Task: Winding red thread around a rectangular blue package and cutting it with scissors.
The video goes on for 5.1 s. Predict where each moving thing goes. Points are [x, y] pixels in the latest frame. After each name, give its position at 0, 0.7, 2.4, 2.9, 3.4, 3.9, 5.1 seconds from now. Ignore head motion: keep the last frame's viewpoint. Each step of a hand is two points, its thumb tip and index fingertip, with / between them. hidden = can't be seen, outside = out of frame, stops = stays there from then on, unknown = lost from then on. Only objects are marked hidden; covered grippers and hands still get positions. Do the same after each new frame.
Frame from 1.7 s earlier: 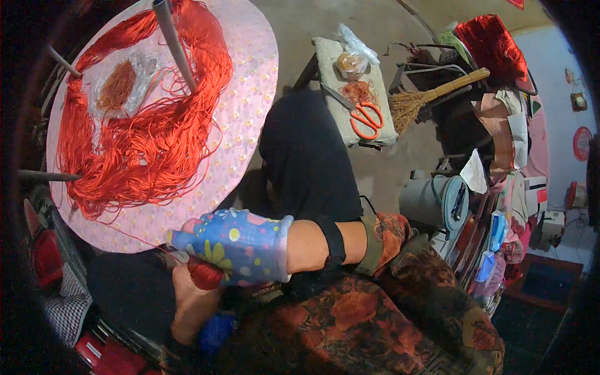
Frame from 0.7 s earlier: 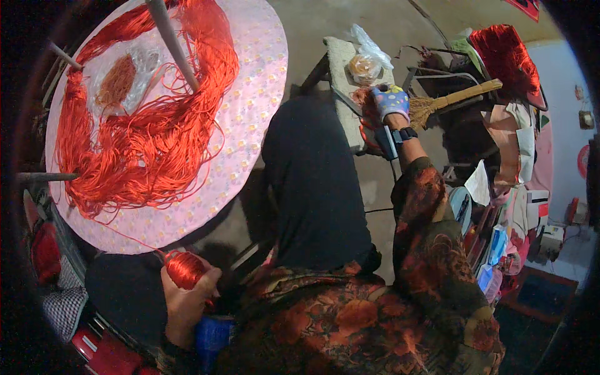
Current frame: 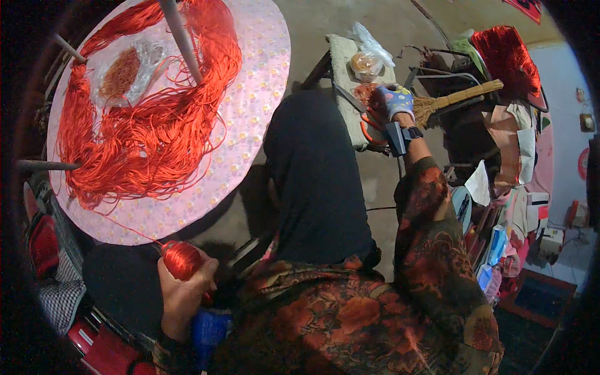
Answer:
small wound bundle of red thread: [183, 262] [172, 264] [164, 275] [156, 273] [158, 277] [163, 271] [171, 278]
thin rubber band: hidden hidden [186, 252] [189, 253] hidden hidden [189, 272]
left hand: [213, 259]/[202, 259] [203, 256]/[198, 259] [184, 270]/[183, 258] [169, 259]/[175, 263] [173, 265]/[175, 261] [181, 261]/[180, 260] [186, 273]/[189, 271]
right hand: [380, 86]/[384, 88] [395, 82]/[386, 77] [205, 255]/[204, 233] [210, 256]/[203, 237] [364, 105]/[363, 97] [392, 111]/[394, 109] [209, 260]/[197, 262]

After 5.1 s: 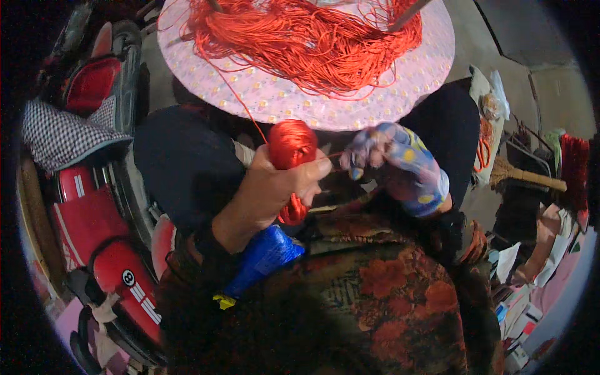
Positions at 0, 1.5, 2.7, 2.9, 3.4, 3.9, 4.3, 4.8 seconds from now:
small wound bundle of red thread: [293, 159] [326, 159] [321, 153] [294, 145] [309, 142] [323, 163] [317, 146] [340, 165]
thin rubber band: [335, 160] hidden hidden [338, 151] [343, 149] [344, 150] [345, 151] hidden
left hand: [323, 162]/[320, 163] [338, 196]/[336, 183] [343, 169]/[336, 154] [328, 154]/[322, 150] [330, 138]/[329, 153] [338, 176]/[339, 159] [336, 159]/[330, 136] [329, 175]/[329, 110]
right hand: [387, 155]/[364, 153] [331, 197]/[330, 187] [358, 188]/[341, 173] [353, 168]/[345, 149] [375, 138]/[365, 138] [350, 173]/[335, 156] [363, 205]/[374, 107] [385, 86]/[330, 90]

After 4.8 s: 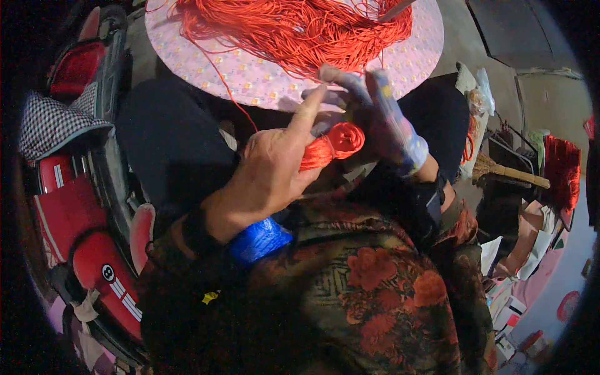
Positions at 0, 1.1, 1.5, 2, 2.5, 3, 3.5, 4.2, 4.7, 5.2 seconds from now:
small wound bundle of red thread: [328, 148] [294, 157] [285, 153] [250, 125] [179, 160] [170, 167] [202, 152] [206, 147] [229, 167] [233, 161]
orange-handled scissors: [467, 146] [460, 136] [462, 143] [500, 134] [366, 162] [286, 165] [292, 136] [307, 134] [339, 150] [351, 135]
long strand of red thread: [231, 96] [231, 96] [231, 96] [235, 97] [240, 98] [233, 99] [245, 107] [263, 108] [257, 106] [275, 97]
left hand: [316, 159]/[320, 91] [326, 162]/[325, 149] [318, 156]/[314, 137] [236, 96]/[268, 88] [146, 134]/[177, 126] [124, 152]/[157, 141] [169, 131]/[202, 127] [164, 127]/[206, 121] [284, 185]/[290, 135] [287, 178]/[275, 169]
right hand: [379, 70]/[321, 73] [461, 155]/[464, 151] [462, 160]/[467, 160] [484, 141]/[496, 130] [371, 191]/[355, 170] [324, 180]/[304, 199] [324, 181]/[288, 143] [323, 164]/[288, 171] [341, 189]/[301, 182] [344, 157]/[311, 174]

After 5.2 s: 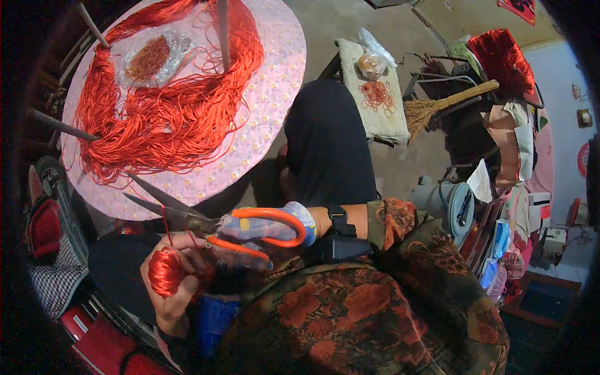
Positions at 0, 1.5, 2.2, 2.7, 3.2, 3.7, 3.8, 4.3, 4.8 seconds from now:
small wound bundle of red thread: [171, 272] [186, 265] [193, 277] [105, 302] [127, 293] [127, 293] [127, 293] [127, 293] hidden
orange-handled scissors: [208, 227] [379, 120] [379, 131] stops
rectangular blue package: [217, 321] [217, 321] [217, 321] [217, 321] [217, 321] [223, 324] [225, 321] [230, 314] [199, 280]
long strand of red thread: [164, 216] [173, 212] [170, 238] [169, 251] [164, 291] [228, 312] [232, 304] [211, 277] [182, 293]
left hand: [193, 277]/[192, 268] [212, 270]/[204, 263] [189, 307]/[184, 300] [77, 305]/[79, 295] [142, 339]/[116, 303] [219, 363]/[187, 349] [219, 357]/[189, 344] [239, 347]/[200, 329] [197, 312]/[178, 297]
right hand: [235, 230]/[228, 251] [378, 129]/[382, 115] [218, 265]/[185, 253] [250, 248]/[252, 240] [217, 304]/[200, 304] [249, 293]/[253, 283] [252, 271]/[258, 264] [193, 253]/[193, 248] [246, 299]/[235, 301]

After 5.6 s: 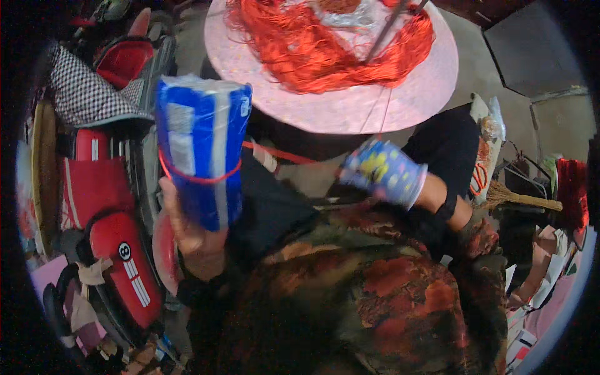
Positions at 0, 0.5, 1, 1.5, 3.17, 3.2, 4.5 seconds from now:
rectangular blue package: [203, 150] [271, 230] [299, 226] [306, 219] hidden hidden [203, 113]
long strand of red thread: [286, 157] [318, 151] [321, 171] [316, 174] [278, 198] [285, 204] [311, 184]
round pink turntable with red thread skein: [331, 42] [338, 39] [345, 35] [343, 28] [351, 28] stops
left hand: [185, 178]/[199, 155] [239, 231]/[247, 174] [272, 242]/[283, 192] [281, 234]/[282, 187] unknown
right hand: [357, 185]/[348, 177] [350, 148]/[345, 146] [349, 152]/[343, 145] [336, 160]/[332, 156] [345, 226]/[331, 212] [343, 237]/[330, 221] [375, 238]/[367, 223]

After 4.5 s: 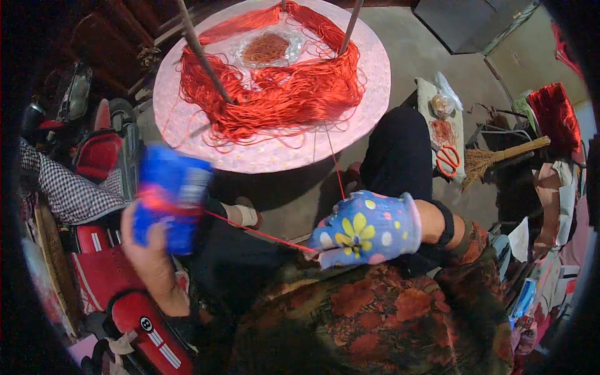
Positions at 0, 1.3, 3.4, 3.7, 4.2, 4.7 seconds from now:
rectangular blue package: [172, 199] [229, 202] [252, 209] [242, 292] [264, 270] [281, 255]
long strand of red thread: [262, 234] [269, 238] [274, 220] [265, 202] [270, 219] [285, 215]
left hand: [158, 220]/[143, 201] [226, 220]/[205, 195] [246, 223]/[232, 200] [198, 235]/[210, 213] [242, 277]/[248, 243] [264, 265]/[262, 232]
right hand: [332, 263]/[322, 252] [311, 254]/[296, 246] [292, 239]/[291, 232] [294, 194]/[291, 185] [289, 192]/[284, 187] [287, 221]/[285, 211]

